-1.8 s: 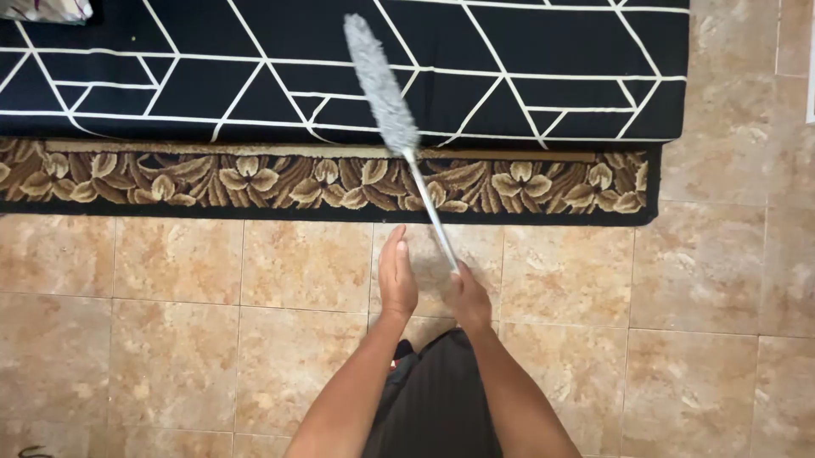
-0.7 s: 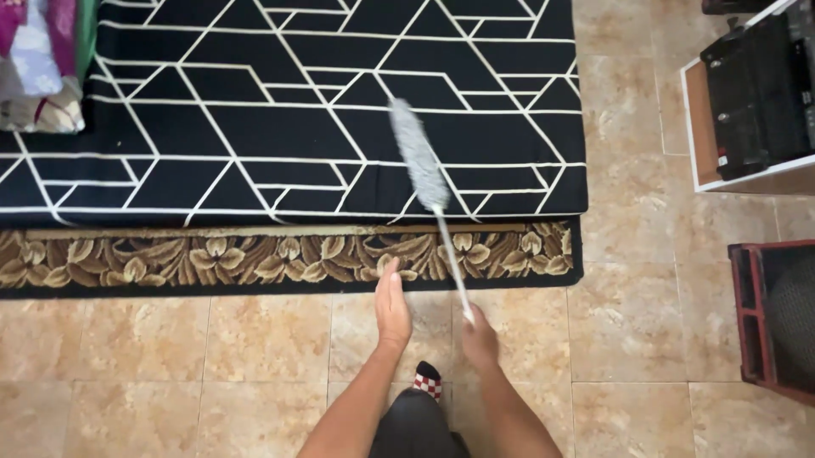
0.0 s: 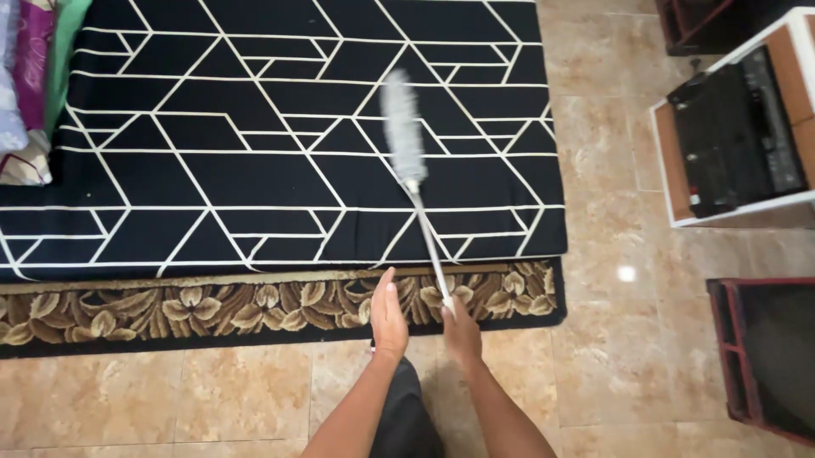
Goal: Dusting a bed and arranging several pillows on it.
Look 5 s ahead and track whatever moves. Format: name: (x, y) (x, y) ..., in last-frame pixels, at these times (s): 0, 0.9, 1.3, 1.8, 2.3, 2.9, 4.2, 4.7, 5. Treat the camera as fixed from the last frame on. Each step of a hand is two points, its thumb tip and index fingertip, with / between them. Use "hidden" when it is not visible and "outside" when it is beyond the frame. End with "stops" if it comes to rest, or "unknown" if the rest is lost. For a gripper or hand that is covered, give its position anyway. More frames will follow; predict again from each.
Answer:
grey fluffy duster with metal handle: (413, 184) (433, 77) (415, 63) outside outside outside (151, 124) (119, 216) (210, 162)
left hand: (389, 286)/(392, 271) (360, 146)/(365, 140) (366, 102)/(368, 100) (394, 49)/(393, 49) (401, 15)/(399, 15) (336, 66)/(335, 66) (189, 262)/(191, 255) (187, 298)/(190, 289) (221, 293)/(221, 284)
right hand: (445, 309)/(450, 296) (449, 192)/(453, 191) (457, 150)/(461, 149) (478, 67)/(481, 68) (492, 37)/(493, 38) (441, 49)/(442, 47) (244, 178)/(243, 167) (255, 228)/(248, 213) (309, 213)/(306, 197)

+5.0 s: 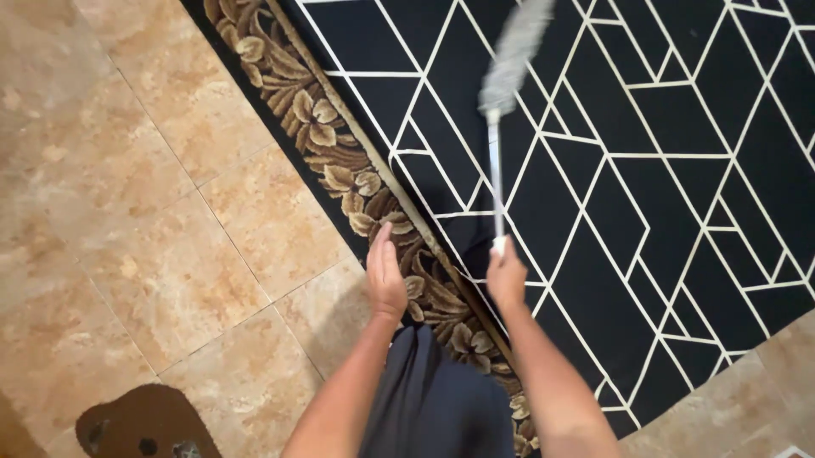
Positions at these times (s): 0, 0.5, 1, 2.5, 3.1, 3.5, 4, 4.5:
grey fluffy duster with metal handle: (493, 112) (515, 195) (490, 310) outside outside outside outside (236, 380)
left hand: (386, 244)/(389, 226) (424, 361)/(424, 332) outside/(448, 446) outside outside outside outside outside
right hand: (496, 247)/(508, 231) (551, 356)/(561, 333) (526, 441)/(535, 421) outside outside outside outside outside

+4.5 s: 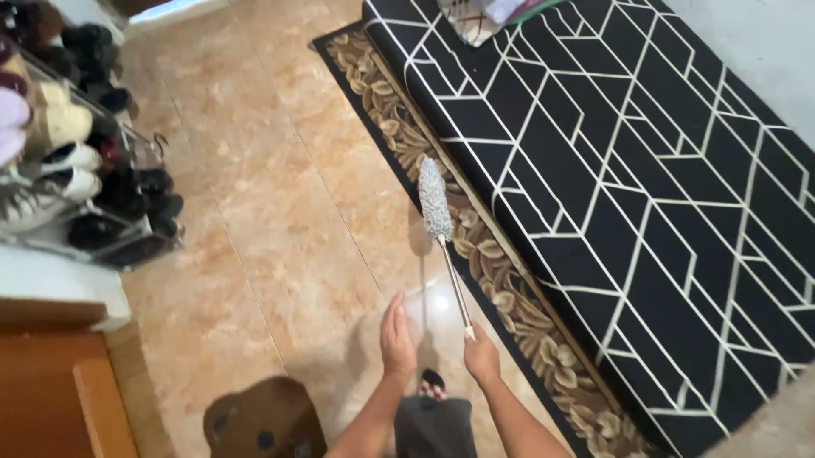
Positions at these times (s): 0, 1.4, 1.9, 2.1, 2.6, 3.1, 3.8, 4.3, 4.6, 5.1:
grey fluffy duster with metal handle: (441, 239) (504, 325) outside outside (533, 360) (513, 369) (396, 230) (297, 107) (339, 121) (334, 78)
left hand: (398, 310)/(402, 296) (516, 349)/(519, 345) (539, 388)/(541, 382) (542, 396)/(543, 389) (522, 383)/(524, 377) (422, 314)/(429, 310) (284, 190)/(296, 190) (258, 139)/(269, 139) (258, 116)/(268, 117) (246, 86)/(257, 89)
right hand: (466, 334)/(473, 321) (463, 417)/(469, 416) outside outside (478, 445)/(486, 443) (436, 404)/(441, 409) (318, 284)/(334, 285) (296, 185)/(306, 182) (319, 184)/(331, 183) (316, 141)/(327, 141)

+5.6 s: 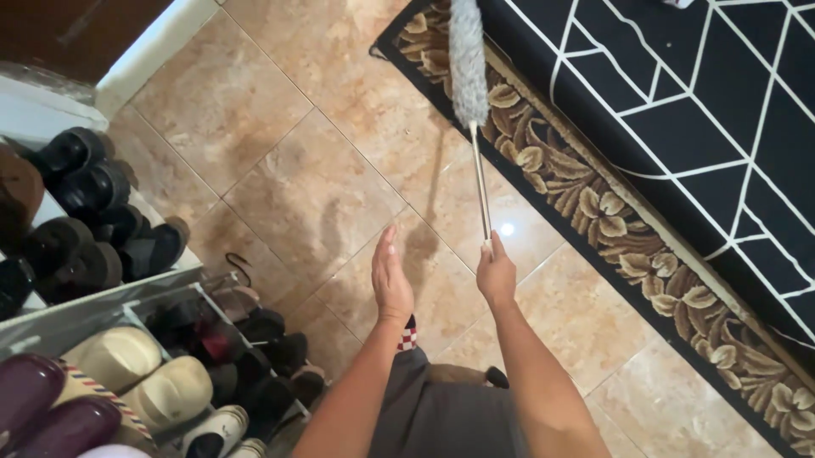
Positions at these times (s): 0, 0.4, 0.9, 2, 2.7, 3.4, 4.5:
grey fluffy duster with metal handle: (472, 121) (429, 90) (537, 77) (749, 175) (812, 105) outside outside
left hand: (390, 248)/(394, 227) (381, 223)/(386, 203) (435, 189)/(440, 172) (671, 184)/(671, 170) (809, 173)/(801, 163) outside outside
right hand: (484, 248)/(493, 231) (458, 229)/(466, 211) (513, 245)/(524, 230) (673, 284)/(684, 276) (756, 221)/(762, 215) outside outside

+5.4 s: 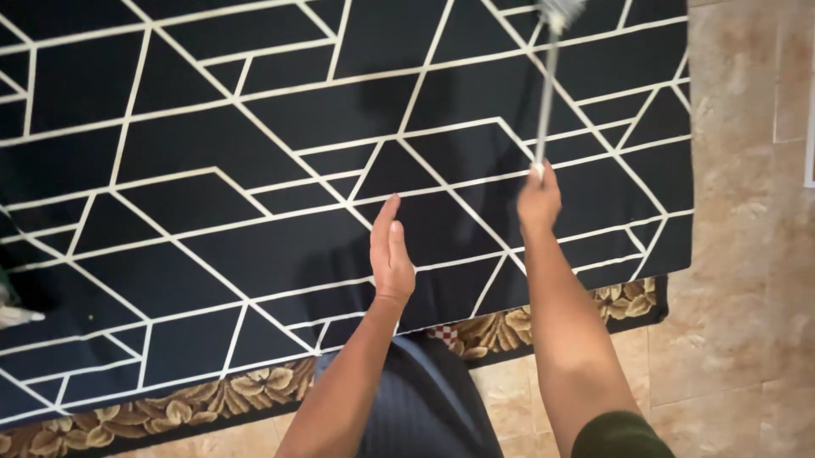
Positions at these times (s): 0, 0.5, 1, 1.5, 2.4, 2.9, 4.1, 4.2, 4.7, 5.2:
grey fluffy duster with metal handle: (556, 25) (616, 137) (613, 234) (571, 219) (590, 161) (540, 145) (345, 111) stops
left hand: (396, 222)/(396, 199) (455, 253)/(454, 229) (452, 315)/(457, 288) (459, 350)/(466, 323) (458, 305)/(461, 281) (439, 284)/(438, 261) outside outside outside outside
right hand: (534, 169)/(545, 158) (535, 272)/(546, 264) (524, 340)/(531, 332) (511, 359)/(519, 348) (541, 308)/(557, 297) (523, 294)/(546, 278) outside outside outside outside

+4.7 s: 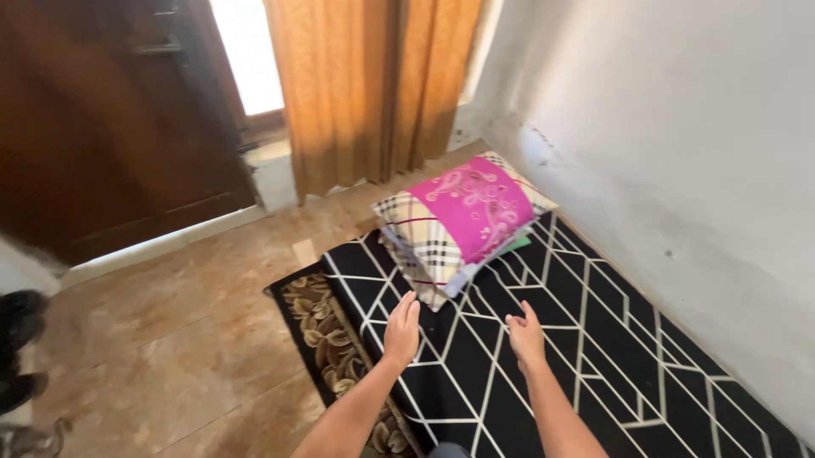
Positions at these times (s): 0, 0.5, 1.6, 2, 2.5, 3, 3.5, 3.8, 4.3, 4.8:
left hand: (415, 303)/(414, 293) (355, 229)/(357, 225) (385, 150)/(389, 152) (444, 152)/(446, 156) (475, 147)/(477, 153) (482, 131)/(486, 137) (526, 155)/(531, 160) (544, 170)/(548, 176) (555, 194)/(565, 202) (556, 212)/(565, 223)
right hand: (509, 317)/(525, 302) (441, 249)/(453, 239) (430, 207)/(448, 211) (483, 214)/(499, 220) (505, 205)/(521, 214) (487, 203)/(500, 218) (513, 217)/(524, 233) (524, 221)/(533, 238) (528, 230)/(534, 246) (504, 218)/(501, 234)

